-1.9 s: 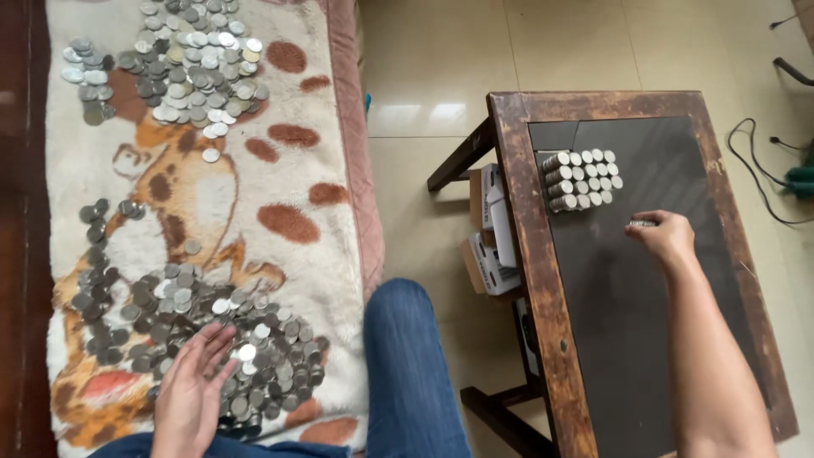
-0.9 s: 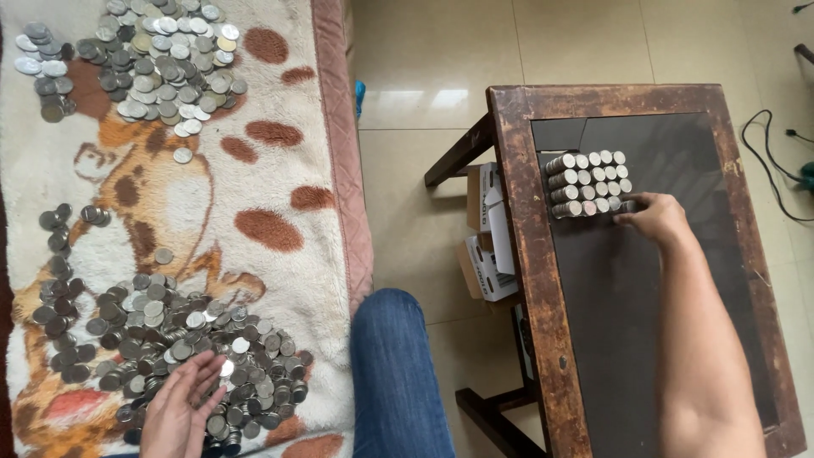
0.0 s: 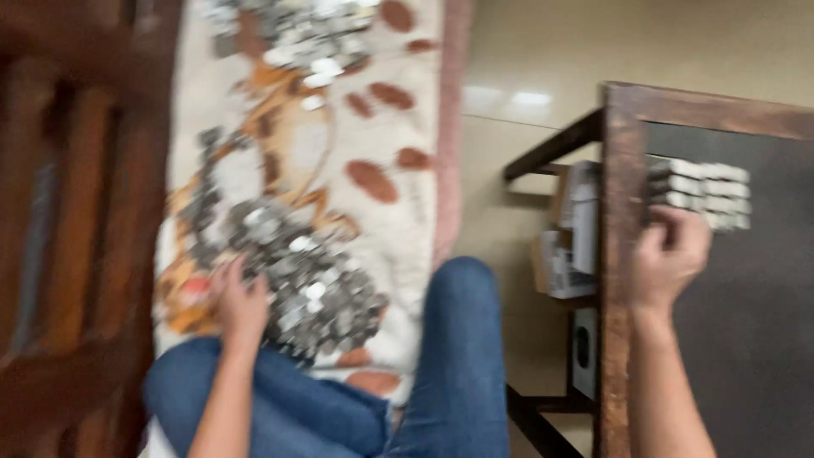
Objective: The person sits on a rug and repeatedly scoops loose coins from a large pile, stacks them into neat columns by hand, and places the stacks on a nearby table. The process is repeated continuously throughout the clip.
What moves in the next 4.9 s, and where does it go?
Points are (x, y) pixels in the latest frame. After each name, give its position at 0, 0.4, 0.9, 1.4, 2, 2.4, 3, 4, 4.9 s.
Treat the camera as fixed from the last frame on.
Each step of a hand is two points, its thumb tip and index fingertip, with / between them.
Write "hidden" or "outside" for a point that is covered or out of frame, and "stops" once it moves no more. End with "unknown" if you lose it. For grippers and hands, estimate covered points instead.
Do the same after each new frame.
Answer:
large pile of loose silver coins: (303, 282) (294, 281) (302, 275) (308, 264) (301, 255) (297, 264) (292, 278) (295, 278) (303, 262)
left hand: (259, 276)/(245, 255) (305, 331)/(268, 261) (294, 250)/(255, 199) (255, 264)/(256, 233) (326, 322)/(320, 297) (320, 305)/(317, 288) (258, 290)/(261, 269) (265, 262)/(268, 238) (323, 290)/(320, 285)
right hand: (664, 226)/(654, 214) (326, 358)/(313, 291) (310, 255)/(308, 209) (371, 244)/(360, 239) (334, 308)/(335, 279) (317, 308)/(316, 285) (312, 247)/(309, 231) (308, 270)/(280, 239) (351, 244)/(340, 220)

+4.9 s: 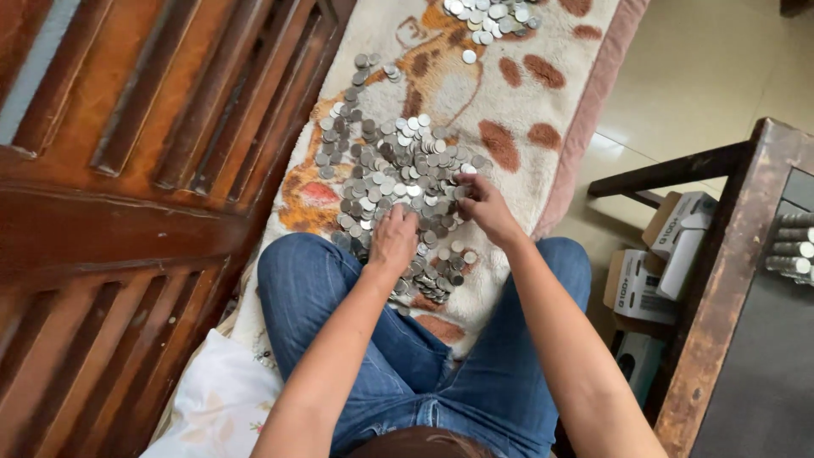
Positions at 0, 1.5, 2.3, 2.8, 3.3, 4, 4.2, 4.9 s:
left hand: (413, 237)/(414, 231) (350, 224)/(340, 198) (400, 269)/(382, 226) (422, 227)/(386, 219) (402, 205)/(398, 206) (398, 198)/(400, 192) (383, 198)/(393, 175) (334, 193)/(346, 177)
right hand: (458, 201)/(455, 177) (415, 305)/(449, 259) (407, 285)/(426, 246) (414, 279)/(418, 242) (444, 231)/(436, 211) (431, 199)/(429, 190) (446, 192)/(442, 185) (422, 192)/(414, 180)

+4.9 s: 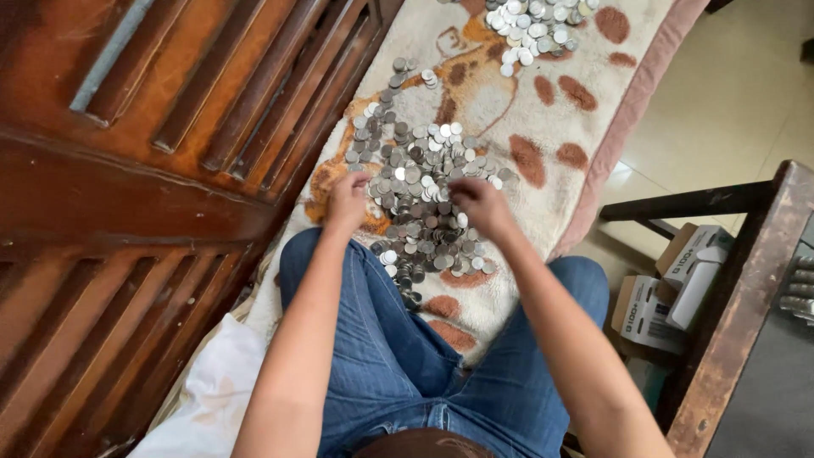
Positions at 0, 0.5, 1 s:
left hand: (361, 193)/(374, 178) (418, 218)/(410, 204) (409, 199)/(423, 188)
right hand: (450, 200)/(442, 187) (424, 238)/(420, 231) (462, 224)/(462, 201)

